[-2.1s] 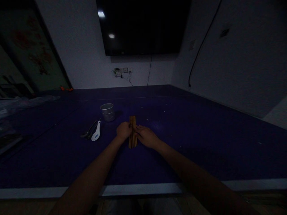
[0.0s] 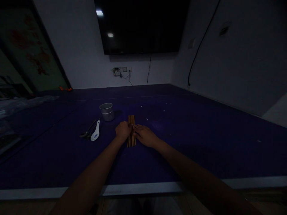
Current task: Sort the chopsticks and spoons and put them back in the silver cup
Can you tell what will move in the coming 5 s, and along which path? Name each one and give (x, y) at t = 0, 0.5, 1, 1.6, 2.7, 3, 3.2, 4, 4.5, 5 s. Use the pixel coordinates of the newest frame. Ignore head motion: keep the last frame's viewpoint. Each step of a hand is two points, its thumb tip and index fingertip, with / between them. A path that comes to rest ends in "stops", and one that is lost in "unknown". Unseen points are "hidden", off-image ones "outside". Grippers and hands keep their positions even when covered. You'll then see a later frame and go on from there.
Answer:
white ceramic spoon: (96, 131) (96, 131) (96, 131) (96, 131) (96, 131) (96, 131) (96, 131) (96, 131) (87, 137) (87, 133)
left hand: (132, 125)/(129, 128) (132, 125)/(129, 127) (132, 124)/(129, 128) (132, 125)/(130, 128) (130, 125)/(129, 127) (130, 125)/(130, 127) (127, 121)/(125, 125) (98, 124)/(97, 124) (99, 125)/(99, 125) (99, 123)/(100, 123)
right hand: (134, 134)/(131, 128) (134, 134)/(130, 127) (134, 134)/(130, 128) (134, 134)/(131, 128) (134, 135)/(131, 129) (134, 133)/(131, 128) (136, 129)/(134, 126) (132, 135)/(131, 128) (129, 135)/(129, 129) (127, 135)/(126, 129)

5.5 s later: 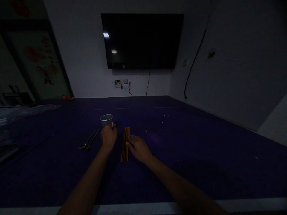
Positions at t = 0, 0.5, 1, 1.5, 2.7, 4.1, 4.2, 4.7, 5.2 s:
white ceramic spoon: (113, 125) (129, 138) (134, 139) (135, 140) (134, 142) stops
metal spoon: (87, 140) (87, 140) (87, 140) (87, 140) (87, 140) (90, 129) (91, 129) (133, 125) (136, 134)
left hand: (114, 125)/(115, 129) (129, 126)/(127, 134) (134, 130)/(133, 130) (134, 137)/(135, 131) (133, 139)/(135, 136) (91, 134)/(91, 133) (89, 132)/(89, 129) (129, 127)/(130, 122) (137, 131)/(135, 126)
right hand: (126, 143)/(126, 138) (130, 143)/(127, 140) (136, 140)/(135, 146) (137, 143)/(135, 147) (136, 143)/(136, 147) (135, 140)/(134, 139) (135, 140)/(134, 138) (137, 135)/(134, 131) (136, 139)/(133, 133)

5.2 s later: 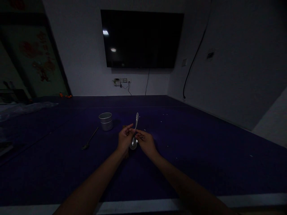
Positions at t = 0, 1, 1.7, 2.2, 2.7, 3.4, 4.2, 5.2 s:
metal spoon: (135, 131) (140, 136) stops
metal spoon: (91, 139) (91, 139) (95, 131) (94, 132) (89, 125) (131, 121) (126, 126) (145, 137)
left hand: (136, 129)/(134, 124) (94, 135)/(92, 135) (96, 133)/(93, 134) (93, 133)/(91, 134) (88, 128)/(88, 127) (126, 129)/(131, 122) (128, 126)/(125, 122) (128, 135)/(123, 133)
right hand: (135, 137)/(132, 131) (142, 141)/(139, 141) (142, 141)/(140, 143) (142, 142)/(140, 145) (142, 143)/(139, 146) (141, 144)/(136, 142) (133, 136)/(132, 143) (148, 141)/(148, 145)

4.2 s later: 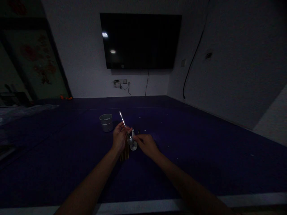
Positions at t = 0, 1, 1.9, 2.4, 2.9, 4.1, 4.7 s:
bunch of wooden chopsticks: (125, 152) (125, 152) (124, 143) (121, 143) (121, 143) (122, 132) (122, 132)
metal spoon: (139, 133) (139, 133) (139, 133) (139, 133) (139, 133) (139, 133) (140, 138)
metal spoon: (126, 127) (146, 138) (146, 139) (145, 138) (145, 138) (144, 133) (144, 133)
left hand: (128, 127)/(125, 123) (128, 136)/(123, 134) (128, 138)/(123, 137) (125, 138)/(121, 137) (124, 138)/(120, 137) (137, 140)/(131, 140) (131, 140)/(126, 139)
right hand: (133, 137)/(133, 144) (148, 142)/(149, 146) (148, 145)/(148, 145) unknown

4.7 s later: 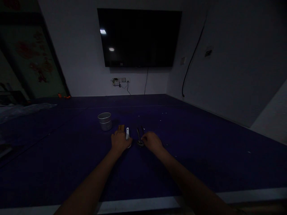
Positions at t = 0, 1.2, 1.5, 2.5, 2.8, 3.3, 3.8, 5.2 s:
metal spoon: (139, 137) (134, 136) (134, 136) (134, 137) (134, 133) (133, 132) (133, 132) (134, 137)
left hand: (130, 138)/(125, 138) (130, 138)/(124, 138) (130, 138)/(124, 138) (133, 137)/(133, 134) (136, 140)/(138, 137) (135, 142)/(137, 138) (135, 142)/(137, 138) (107, 124)/(105, 121)
right hand: (142, 139)/(142, 140) (135, 141)/(131, 138) (136, 140)/(132, 137) (144, 142)/(138, 140) (143, 142)/(137, 140) (142, 142)/(136, 139) (141, 142)/(137, 141) (144, 136)/(137, 133)

